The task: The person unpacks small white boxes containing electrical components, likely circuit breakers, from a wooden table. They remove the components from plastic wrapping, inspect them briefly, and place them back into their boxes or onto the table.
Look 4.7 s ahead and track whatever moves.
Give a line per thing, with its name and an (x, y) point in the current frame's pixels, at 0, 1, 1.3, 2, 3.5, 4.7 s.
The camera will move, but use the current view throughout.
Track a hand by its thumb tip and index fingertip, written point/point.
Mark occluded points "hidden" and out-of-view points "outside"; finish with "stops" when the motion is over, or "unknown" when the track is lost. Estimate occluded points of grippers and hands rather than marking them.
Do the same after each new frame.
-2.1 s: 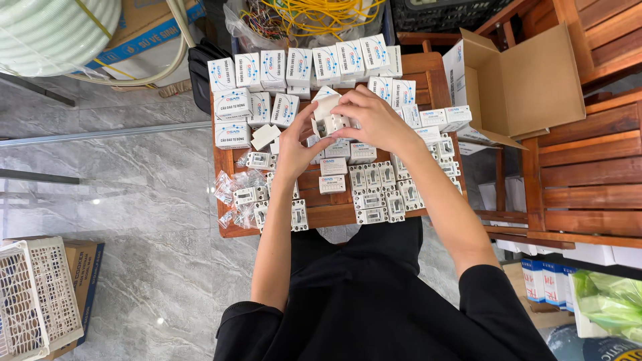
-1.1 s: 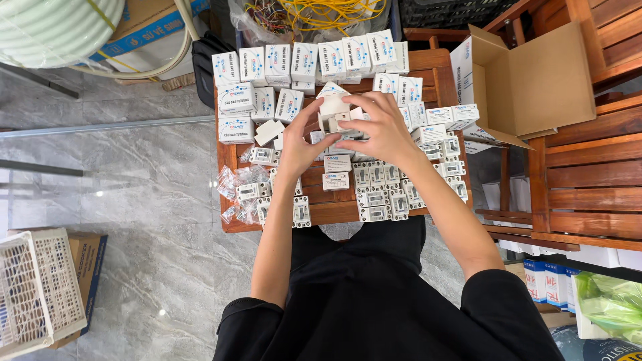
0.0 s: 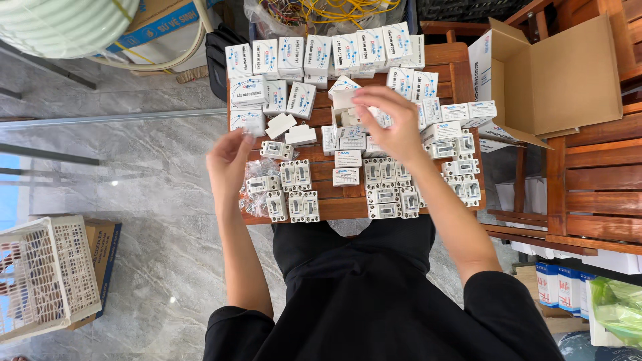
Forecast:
small clear bag of screws: (244, 127) (347, 99) (353, 105) (354, 115) (334, 113) hidden
left hand: (252, 136)/(247, 129) (339, 109)/(333, 86) (352, 117)/(345, 104) (341, 108)/(346, 106) (333, 115)/(330, 104) (346, 128)/(344, 112)
right hand: (357, 107)/(350, 103) (362, 96)/(351, 97) (365, 92)/(360, 79) (368, 108)/(364, 106) (341, 116)/(340, 115) (368, 114)/(358, 104)

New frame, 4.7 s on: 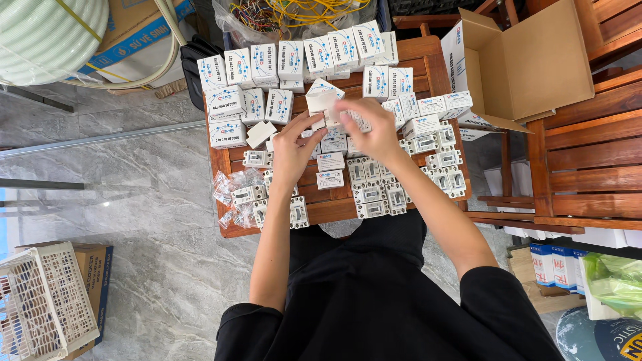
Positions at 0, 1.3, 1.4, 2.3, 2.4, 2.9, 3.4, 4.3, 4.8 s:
small white breaker box: (327, 117) (327, 118) (327, 118) (330, 122) (334, 117) (395, 141) (386, 139) stops
left hand: (324, 130)/(321, 116) (318, 126)/(320, 119) (318, 127)/(320, 120) (326, 133)/(321, 115) (335, 139)/(304, 99) (368, 147)/(346, 105) (365, 144)/(346, 107) (365, 143)/(345, 108) (356, 129)/(339, 102)
right hand: (344, 116)/(334, 106) (336, 125)/(334, 118) (336, 125)/(334, 119) (332, 126)/(326, 117) (347, 122)/(337, 101) (407, 147)/(397, 129) (389, 147)/(384, 133) (372, 69)/(367, 18) (366, 84)/(374, 27)

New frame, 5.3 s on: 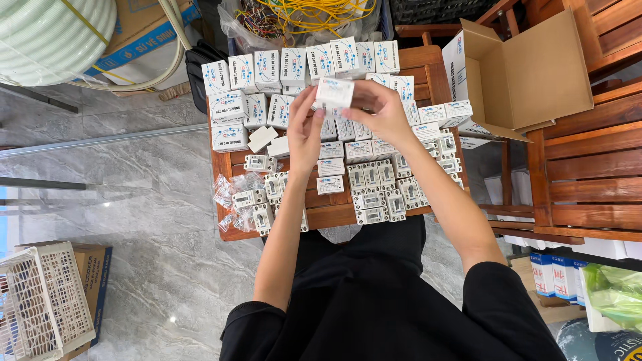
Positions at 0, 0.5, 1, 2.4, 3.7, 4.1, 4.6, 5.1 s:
small white breaker box: (334, 95) (336, 89) (350, 101) (350, 101) (329, 93) (334, 94) (336, 96) (340, 99)
left hand: (319, 110)/(315, 89) (327, 105)/(314, 86) (337, 126)/(328, 102) (319, 106)/(317, 77) (321, 99)/(289, 69) (308, 93)/(308, 64) (316, 105)/(317, 73) (320, 103)/(324, 81)
right hand: (339, 115)/(344, 86) (338, 103)/(338, 95) (347, 106)/(352, 77) (353, 94)/(347, 79) (356, 90)/(343, 92) (361, 87)/(350, 93) (363, 90)/(353, 96) (366, 99)/(358, 103)

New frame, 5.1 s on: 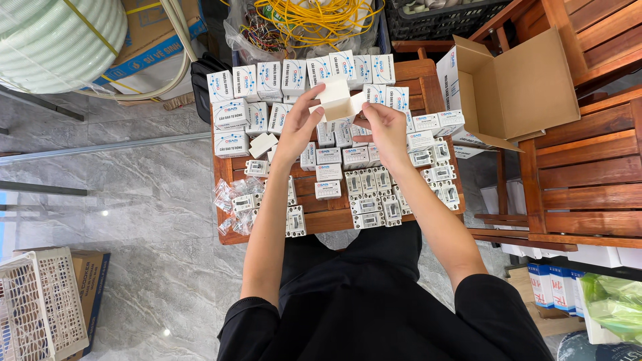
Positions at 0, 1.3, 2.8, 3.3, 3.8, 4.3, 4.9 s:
small white breaker box: (338, 104) (342, 94) (306, 173) (297, 171) stops
white circuit breaker: (440, 149) (440, 149) (440, 149) (440, 149) (462, 141) (342, 103) (329, 92)
left hand: (320, 108)/(323, 88) (345, 126)/(308, 84) (306, 195)/(283, 161) (304, 203)/(281, 162) (295, 194)/(272, 158) (345, 116)/(332, 87) (327, 109)/(311, 82)
right hand: (363, 105)/(355, 109) (356, 126)/(357, 114) (368, 127)/(369, 115) (444, 147)/(458, 140) (457, 145)/(468, 144) (348, 118)/(354, 96) (352, 86)/(353, 78)

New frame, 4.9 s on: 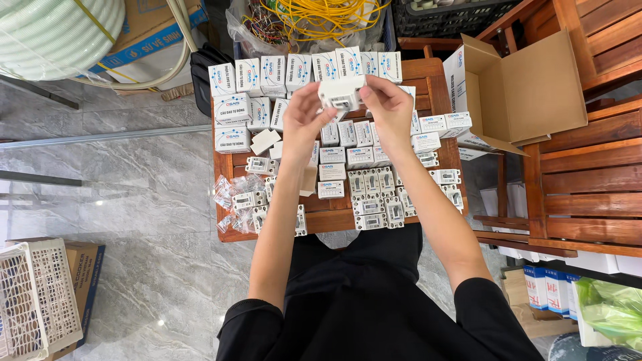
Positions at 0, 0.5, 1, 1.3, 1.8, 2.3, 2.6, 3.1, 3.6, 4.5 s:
small white breaker box: (310, 179) (310, 179) (310, 179) (310, 179) (310, 179) (310, 179) (310, 179) (310, 179) (310, 179) (294, 160)
white circuit breaker: (342, 94) (330, 92) (341, 88) (342, 88) (342, 89) (328, 102) (330, 107) (329, 107) (345, 109) (351, 109)
left hand: (335, 109)/(319, 81) (340, 110)/(311, 88) (348, 111)/(320, 92) (330, 99)/(308, 80) (326, 98)/(318, 89) (331, 107)/(303, 81) (336, 108)/(316, 97) (340, 119)/(313, 104) (293, 151)/(288, 152) (280, 188)/(268, 155)
right hand: (363, 87)/(363, 79) (360, 86)/(346, 77) (350, 95)/(351, 76) (348, 99)/(353, 76) (347, 100)/(351, 79) (346, 100)/(337, 84) (336, 106)/(344, 81) (342, 102)/(352, 72) (350, 114)/(353, 89) (358, 108)/(354, 97)

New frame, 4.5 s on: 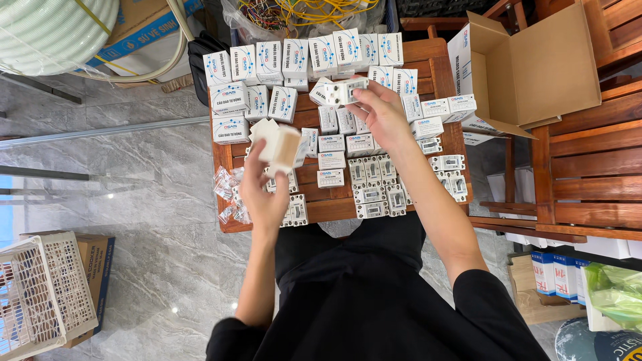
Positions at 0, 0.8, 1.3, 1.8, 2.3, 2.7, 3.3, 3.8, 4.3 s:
small white breaker box: (282, 146) (322, 100) (318, 99) (318, 100) (315, 100) (310, 100) (322, 109) (316, 110) (316, 108)
white circuit breaker: (347, 92) (346, 85) (331, 93) (332, 93) (329, 94) (327, 95) (334, 111) stops
left hand: (277, 177)/(262, 143) (317, 120)/(315, 86) (316, 118)/(310, 84) (314, 119)/(311, 83) (313, 119)/(309, 83) (312, 118)/(308, 83) (306, 112)/(314, 89) (217, 153)/(222, 146) (225, 175)/(222, 173)
right hand: (355, 92)/(352, 81) (336, 97)/(358, 59) (327, 108)/(329, 82) (323, 104)/(327, 90) (324, 105)/(335, 82) (322, 106)/(329, 90) (318, 130)/(333, 68) (324, 125)/(332, 74) (323, 122)/(329, 75)

